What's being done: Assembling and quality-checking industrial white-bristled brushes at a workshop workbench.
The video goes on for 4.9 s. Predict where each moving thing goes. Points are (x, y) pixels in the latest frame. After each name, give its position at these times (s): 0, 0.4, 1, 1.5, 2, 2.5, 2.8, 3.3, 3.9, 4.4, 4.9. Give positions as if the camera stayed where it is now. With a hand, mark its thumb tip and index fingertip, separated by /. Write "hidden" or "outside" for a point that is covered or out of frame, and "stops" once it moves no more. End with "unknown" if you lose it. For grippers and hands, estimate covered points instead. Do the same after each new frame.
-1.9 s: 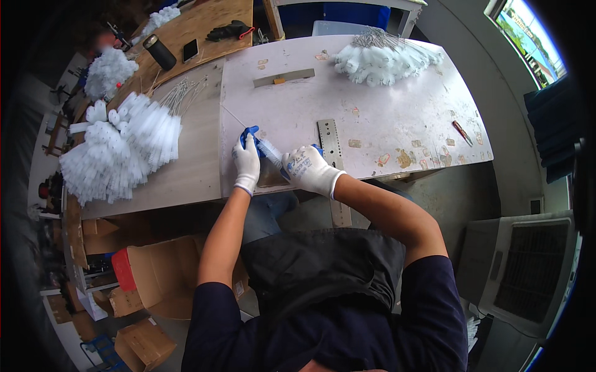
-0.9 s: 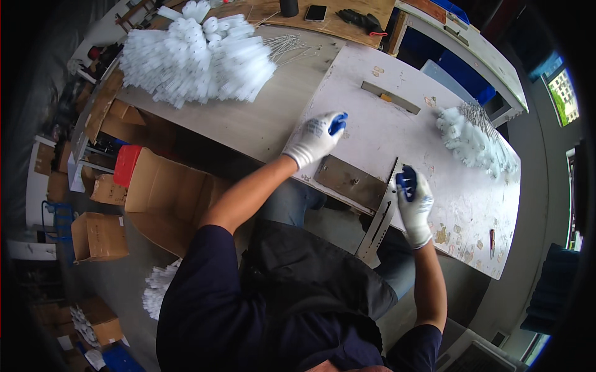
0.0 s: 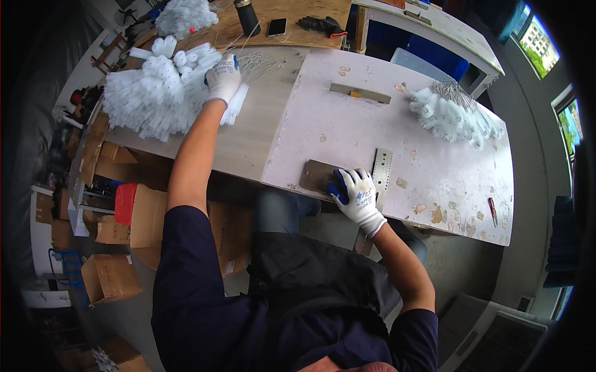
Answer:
white bristle brush with wire handle: (226, 67) (322, 131) (347, 141) (348, 138) (355, 150) (357, 225) (337, 230) (311, 191) (308, 164) (345, 154) (322, 150)
left hand: (238, 67)/(234, 64) (324, 112)/(331, 111) (350, 125)/(356, 123) (351, 128)/(356, 126) (362, 128)/(364, 126) (351, 213)/(357, 214) (336, 209)/(343, 220) (298, 194)/(300, 194) (294, 143)/(300, 137) (356, 129)/(360, 129) (248, 94)/(245, 88)
right hand: (336, 191)/(340, 171) (347, 166)/(348, 164) (350, 167)/(354, 169) (343, 184)/(337, 165) (341, 181)/(343, 179) (339, 188)/(340, 185) (336, 186)/(341, 185) (341, 194)/(348, 183) (334, 190)/(344, 184) (333, 187)/(343, 184) (337, 184)/(344, 175)

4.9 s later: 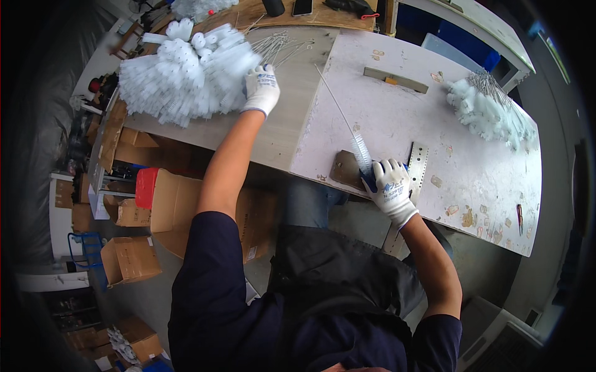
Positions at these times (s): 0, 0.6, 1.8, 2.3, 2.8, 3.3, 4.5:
white bristle brush with wire handle: (356, 141) (396, 133) hidden hidden hidden hidden hidden
white bristle brush with wire handle: (258, 82) (286, 90) (378, 134) (378, 135) (379, 140) (395, 142) (342, 195)
left hand: (277, 78)/(274, 72) (289, 84)/(290, 84) (383, 127)/(389, 125) (380, 129)/(383, 127) (383, 131)/(382, 129) (392, 137)/(391, 134) (345, 193)/(346, 205)
right hand: (369, 179)/(377, 170) (391, 167)/(399, 162) (382, 155)/(383, 151) (383, 153)/(385, 153) (391, 174)/(387, 151) (379, 176)/(381, 169) (362, 181)/(377, 179)

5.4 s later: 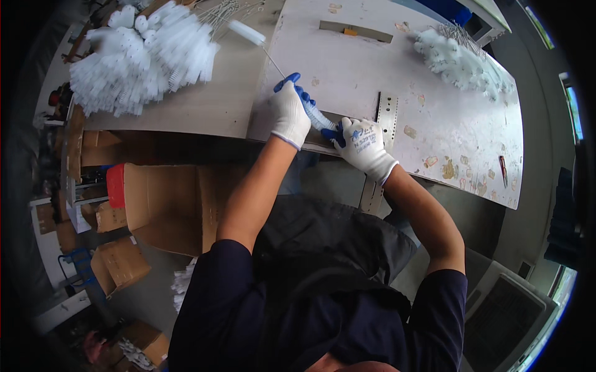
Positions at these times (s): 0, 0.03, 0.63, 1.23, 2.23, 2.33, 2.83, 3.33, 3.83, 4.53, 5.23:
white bristle brush with wire handle: (307, 107) (310, 107) (333, 102) (323, 96) (481, 58) (479, 53) hidden hidden hidden hidden hidden
white bristle brush with wire handle: hidden hidden hidden (224, 47) (281, 103) (283, 104) (332, 87) (343, 97) (343, 94) (350, 99) (381, 187)
left hand: (297, 84)/(300, 78) (299, 80)/(302, 74) (327, 68)/(323, 72) (238, 29)/(241, 32) (282, 90)/(292, 89) (284, 89)/(294, 88) (332, 78)/(340, 75) (350, 82)/(347, 79) (351, 82)/(348, 81) (353, 86)/(348, 81) (370, 161)/(380, 164)
right hand: (336, 143)/(348, 134) (336, 144)/(347, 134) (332, 136)/(346, 133) (337, 142)/(345, 125) (477, 71)/(475, 77) (485, 67)/(486, 74) (335, 115)/(344, 113) (352, 108)/(352, 110) (353, 138)/(344, 110) (356, 136)/(356, 130) (350, 132)/(364, 130)

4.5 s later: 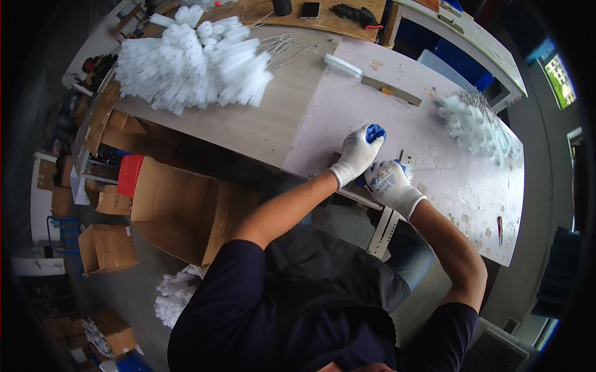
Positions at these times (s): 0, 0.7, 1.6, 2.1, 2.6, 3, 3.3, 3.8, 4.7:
white bristle brush with wire handle: (337, 62) (337, 62) (337, 62) (337, 62) (337, 62) (320, 87) (303, 115) (333, 141) (367, 134)
white bristle brush with wire handle: (374, 149) (389, 233) (335, 168) (384, 149) (360, 151) (375, 143) (459, 132) hidden hidden
left hand: (380, 138)/(375, 132) (383, 207)/(391, 211) (317, 170)/(322, 163) (395, 134)/(400, 140) (341, 72)/(335, 65) (325, 72)/(317, 68) (309, 98)/(302, 74) (337, 117)/(334, 98) (370, 120)/(377, 115)
right hand: (374, 183)/(375, 177) (370, 179)/(382, 179) (363, 187)/(374, 181) (358, 193)/(367, 184) (356, 186)/(370, 183) (368, 179)/(378, 168) (444, 161)/(445, 156) (446, 163)/(444, 162) (361, 160)/(373, 162)

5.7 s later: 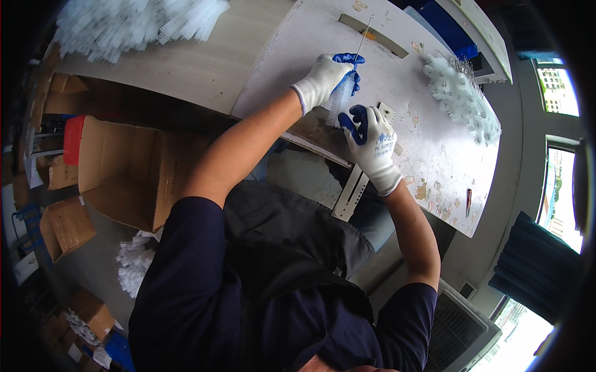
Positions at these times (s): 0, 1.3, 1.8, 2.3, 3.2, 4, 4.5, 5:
white bristle brush with wire handle: (344, 87) (347, 196) (304, 141) (299, 120) (323, 92) (430, 72) (418, 75) (418, 75)
white bristle brush with wire handle: hidden hidden hidden hidden hidden outside (320, 69) (347, 81)
left hand: (354, 68)/(363, 64) (344, 165)/(353, 171) (290, 139)/(290, 148) (281, 121)/(289, 114) (321, 53)/(313, 61) outside (324, 53)/(337, 53) (358, 67)/(361, 67)
right hand: (345, 123)/(354, 115) (328, 126)/(331, 132) (333, 146)/(344, 130) (330, 142)/(343, 135) (319, 132)/(334, 126) (411, 89)/(411, 97) (350, 112)/(357, 111) (337, 112)/(339, 117)

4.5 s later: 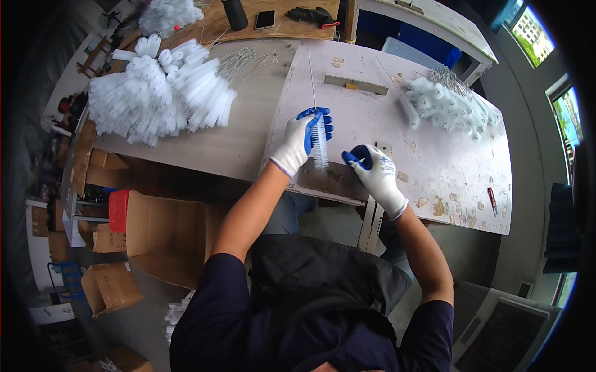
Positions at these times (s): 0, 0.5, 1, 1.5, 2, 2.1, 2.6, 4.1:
white bristle brush with wire handle: (404, 102) (404, 102) (404, 102) (404, 102) (404, 102) (401, 107) (404, 85) hidden
white bristle brush with wire handle: (318, 130) (342, 133) (341, 139) (343, 139) (350, 134) (354, 134) (339, 141) (328, 226)
left hand: (317, 116)/(326, 113) (346, 119)/(351, 117) (344, 128)/(349, 127) (349, 133)/(346, 130) (364, 119)/(358, 104) (397, 130)/(398, 111) (402, 105)/(409, 101) (331, 206)/(338, 219)
right hand: (349, 159)/(357, 156) (340, 162)/(346, 166) (344, 172)/(351, 166) (343, 181)/(336, 162) (340, 178)/(339, 172) (339, 182)/(339, 173) (328, 180)/(330, 176) (337, 179)/(343, 181)

